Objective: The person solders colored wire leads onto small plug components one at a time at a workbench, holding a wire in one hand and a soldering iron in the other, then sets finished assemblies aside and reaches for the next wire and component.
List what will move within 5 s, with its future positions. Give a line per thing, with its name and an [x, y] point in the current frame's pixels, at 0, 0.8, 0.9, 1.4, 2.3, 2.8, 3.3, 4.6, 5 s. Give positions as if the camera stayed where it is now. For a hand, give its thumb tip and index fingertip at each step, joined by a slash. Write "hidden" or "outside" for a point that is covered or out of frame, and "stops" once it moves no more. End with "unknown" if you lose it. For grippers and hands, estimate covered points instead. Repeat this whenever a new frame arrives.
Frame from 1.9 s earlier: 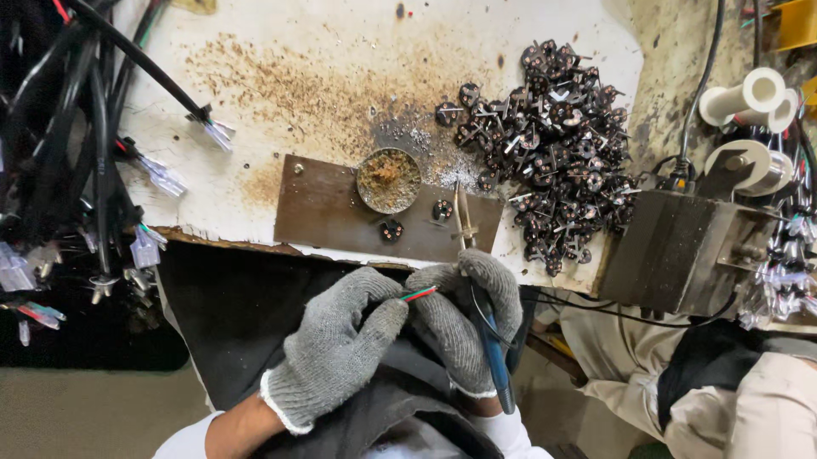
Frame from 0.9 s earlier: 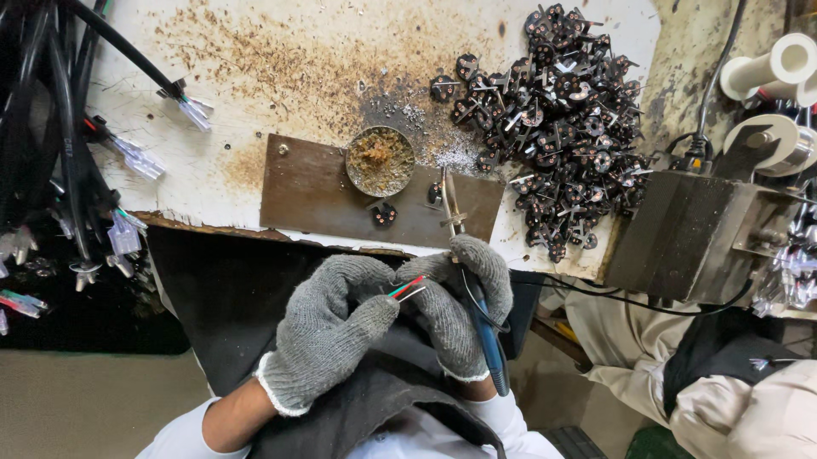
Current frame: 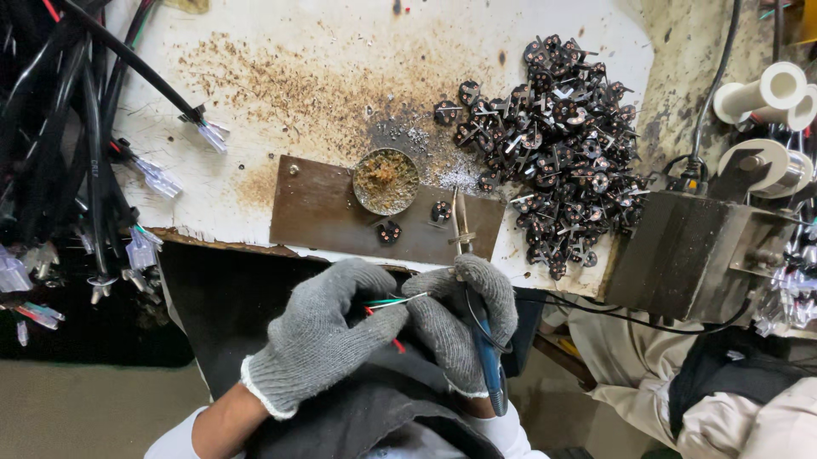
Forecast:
blue-handled soldering iron: [479, 312] [456, 281] [453, 283] [440, 290] [458, 333] [469, 328] [456, 340] [473, 323] [475, 328]
black cable with red, green and black leads: [370, 310] [327, 269] [281, 272] [345, 273] [354, 282] [355, 283] [357, 287] [356, 278] [356, 279]
left hand: [395, 320]/[383, 300] [370, 235]/[354, 233] [351, 246]/[341, 241] [373, 267]/[362, 254] [379, 275]/[368, 262] [380, 276]/[365, 262] [380, 278]/[366, 267] [381, 272]/[366, 256] [379, 272]/[365, 259]
right hand: [418, 301]/[464, 261] [417, 255]/[435, 247] [407, 257]/[431, 248] [419, 268]/[433, 253] [423, 325]/[430, 298] [429, 326]/[436, 295] [429, 339]/[437, 307] [430, 314]/[431, 289] [440, 313]/[437, 292]

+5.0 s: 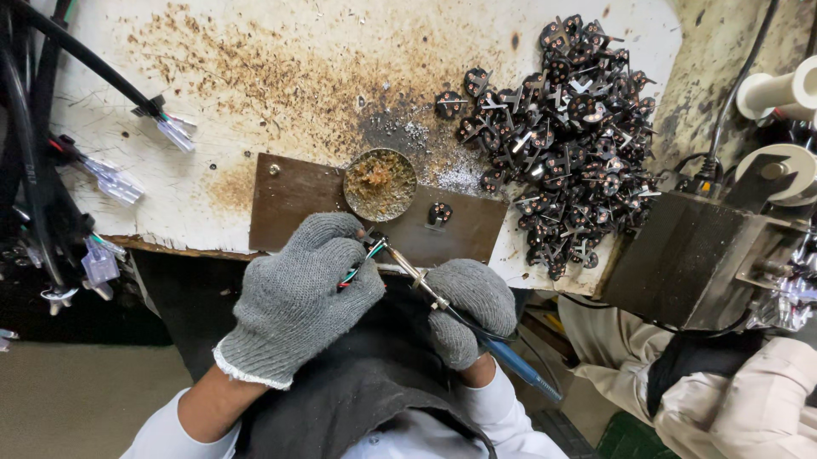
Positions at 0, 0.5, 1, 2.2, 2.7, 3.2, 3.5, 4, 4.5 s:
blue-handled soldering iron: [470, 328] [531, 303] [469, 273] [484, 305] [474, 313] [459, 291] [465, 290] [450, 307] [423, 299]
black cable with red, green and black leads: [346, 280] [346, 277] [351, 275] [380, 287] [394, 309] [386, 273] [327, 240] [317, 274] [347, 249]
small round black plug insert: [374, 240] [375, 241] [374, 238] [388, 261] [404, 277] [390, 273] [382, 271] [368, 266] [394, 271]
left hand: [371, 272]/[356, 260] [370, 267]/[358, 255] [370, 265]/[358, 258] [385, 309]/[377, 291] [398, 335]/[394, 303] [384, 291]/[372, 286] [349, 235]/[332, 240] [356, 262]/[341, 262] [376, 244]/[352, 246]
right hand: [434, 312]/[431, 288] [513, 292]/[541, 264] [448, 233]/[472, 209] [433, 300]/[471, 268] [412, 307]/[447, 278] [409, 270]/[437, 254] [416, 266]/[463, 253] [389, 284]/[418, 267] [370, 279]/[404, 265]

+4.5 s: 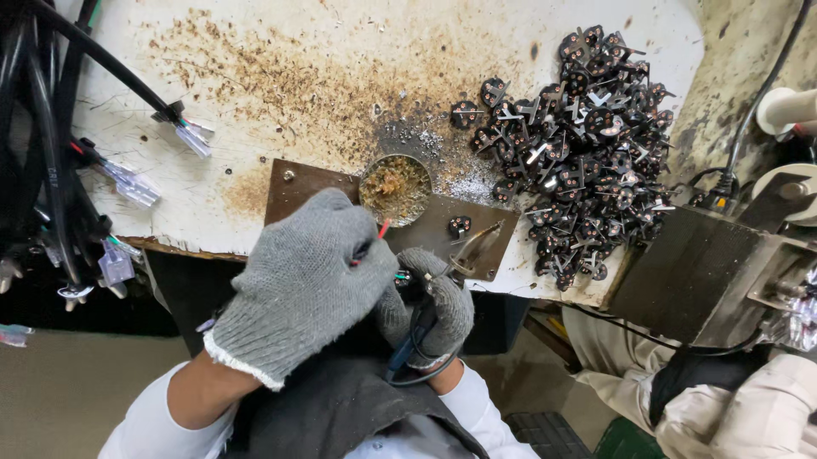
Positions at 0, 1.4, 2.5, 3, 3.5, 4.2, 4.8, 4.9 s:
blue-handled soldering iron: [431, 306] [420, 297] [463, 347] [476, 334] [473, 345] [462, 346] [542, 302] [539, 301]
black cable with red, green and black leads: [359, 255] [353, 284] [363, 291] [365, 286] [373, 279] [368, 276] [372, 270] [377, 267]
small round black plug insert: [403, 277] [382, 252] [379, 256] [380, 255] [384, 257] [380, 253] [387, 247] [388, 247]
left hand: [387, 251]/[364, 251] [375, 271]/[367, 267] [384, 283]/[367, 277] [382, 284]/[363, 277] [383, 284]/[364, 280] [383, 279]/[364, 269] [388, 268]/[371, 261] [390, 262]/[373, 257]
right hand: [379, 283]/[413, 271] [389, 266]/[404, 248] [425, 319]/[427, 302] [431, 316]/[431, 299] [427, 320]/[430, 300] [424, 314]/[421, 293] [533, 303]/[547, 276] [518, 274]/[542, 245]

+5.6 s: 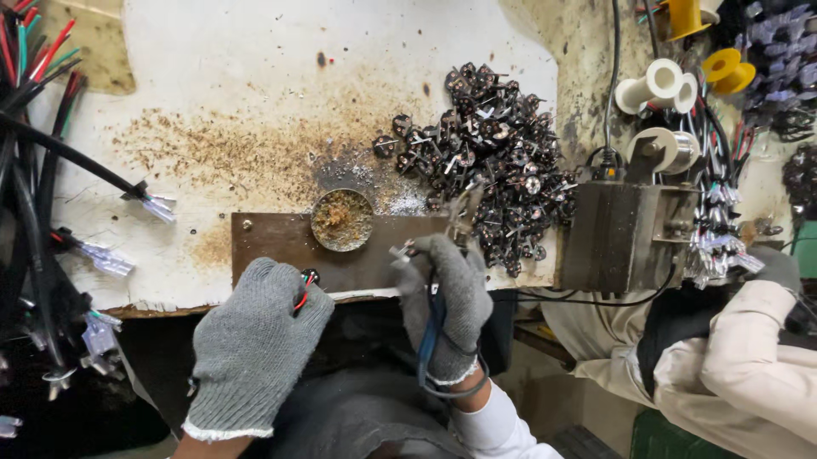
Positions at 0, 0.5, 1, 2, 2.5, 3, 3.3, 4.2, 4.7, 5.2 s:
blue-handled soldering iron: [440, 287] [454, 264] [446, 291] [440, 305] [420, 286] [420, 289] [411, 257] [476, 299] [418, 335] [478, 304]
black cable with red, green and black leads: [299, 302] [303, 302] [303, 305] [314, 307] [308, 313] [279, 359] outside hidden hidden hidden
black cable with colored leads and clear connectors: [64, 150] [64, 150] [64, 150] [64, 150] [64, 150] [64, 150] [16, 125] outside [199, 243] [348, 329]
small round black plug insert: [310, 277] [315, 276] [313, 280] [328, 275] [324, 281] [319, 310] hidden hidden hidden hidden
small round black plug insert: [407, 251] [435, 213] [370, 257] stops
left hand: [319, 293]/[296, 296] [323, 292]/[297, 303] [323, 293]/[298, 302] [333, 291]/[318, 283] [331, 291]/[315, 292] [275, 333]/[260, 307] outside [67, 136]/[23, 126] [347, 367]/[347, 341] [347, 344]/[351, 335]
right hand: [398, 254]/[421, 231] [438, 229]/[451, 210] [407, 257]/[440, 227] [412, 266]/[423, 250] [409, 259]/[408, 241] [397, 261]/[398, 249] [395, 244]/[394, 225] [435, 251]/[449, 229] [402, 321]/[406, 311] [429, 305]/[433, 292]

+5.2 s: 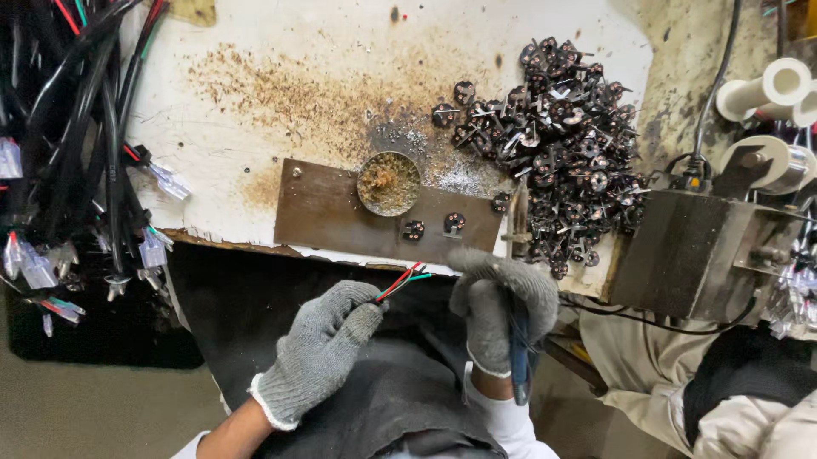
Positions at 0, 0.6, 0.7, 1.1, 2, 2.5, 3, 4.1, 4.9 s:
blue-handled soldering iron: [518, 300] [477, 299] [475, 300] [476, 297] [481, 299] [498, 278] [479, 281] [482, 327] [492, 318]
black cable with colored leads and clear connectors: [380, 298] [405, 292] [404, 293] [388, 325] [381, 314] [373, 242] [335, 227] [386, 255] [384, 261]
small round black plug insert: [414, 229] [414, 229] [414, 229] [414, 229] [414, 229] [414, 229] [414, 229] [390, 248] [387, 253]
left hand: [377, 313]/[382, 306] [404, 305]/[405, 293] [405, 308]/[404, 296] [406, 339]/[403, 327] [410, 312]/[405, 295] [373, 253]/[365, 243] [375, 226]/[362, 222] [384, 273]/[376, 259] [385, 276]/[373, 265]
right hand: [466, 291]/[472, 279] [425, 303]/[464, 263] [423, 300]/[461, 261] [420, 301]/[457, 260] [424, 302]/[471, 256] [452, 267]/[502, 234] [437, 270]/[475, 251] [450, 305]/[445, 297] [455, 307]/[451, 292]

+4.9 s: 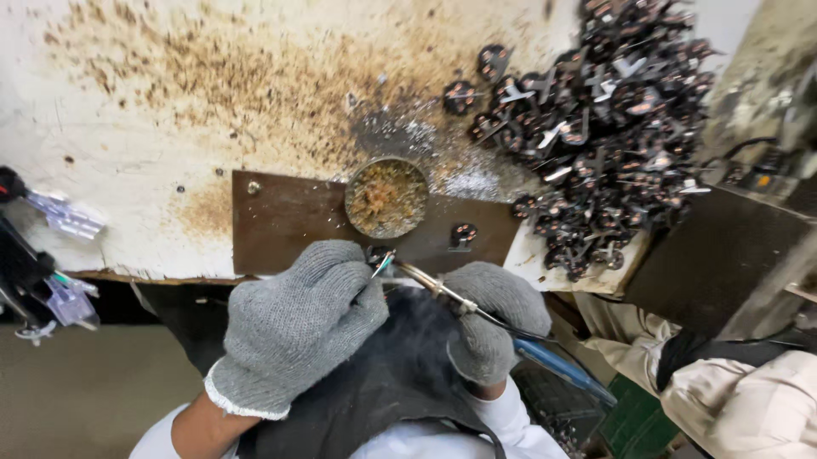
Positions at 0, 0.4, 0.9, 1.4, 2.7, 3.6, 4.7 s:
blue-handled soldering iron: [500, 329] [494, 322] [501, 332] [452, 353] [565, 287] [541, 316] [498, 309]
black cable with colored leads and clear connectors: [377, 273] [378, 268] [378, 268] [378, 269] [356, 284] [349, 290] [344, 282]
left hand: [378, 287]/[363, 276] [376, 284]/[363, 272] [378, 284]/[365, 274] [380, 283]/[366, 272] [381, 273]/[366, 267] [381, 271]/[361, 268] [375, 262]/[361, 245]
right hand: [460, 316]/[454, 292] [455, 310]/[447, 288] [480, 312]/[476, 283] [693, 440]/[668, 375] [538, 257]/[559, 248] [511, 281]/[533, 264] [476, 293]/[506, 259]

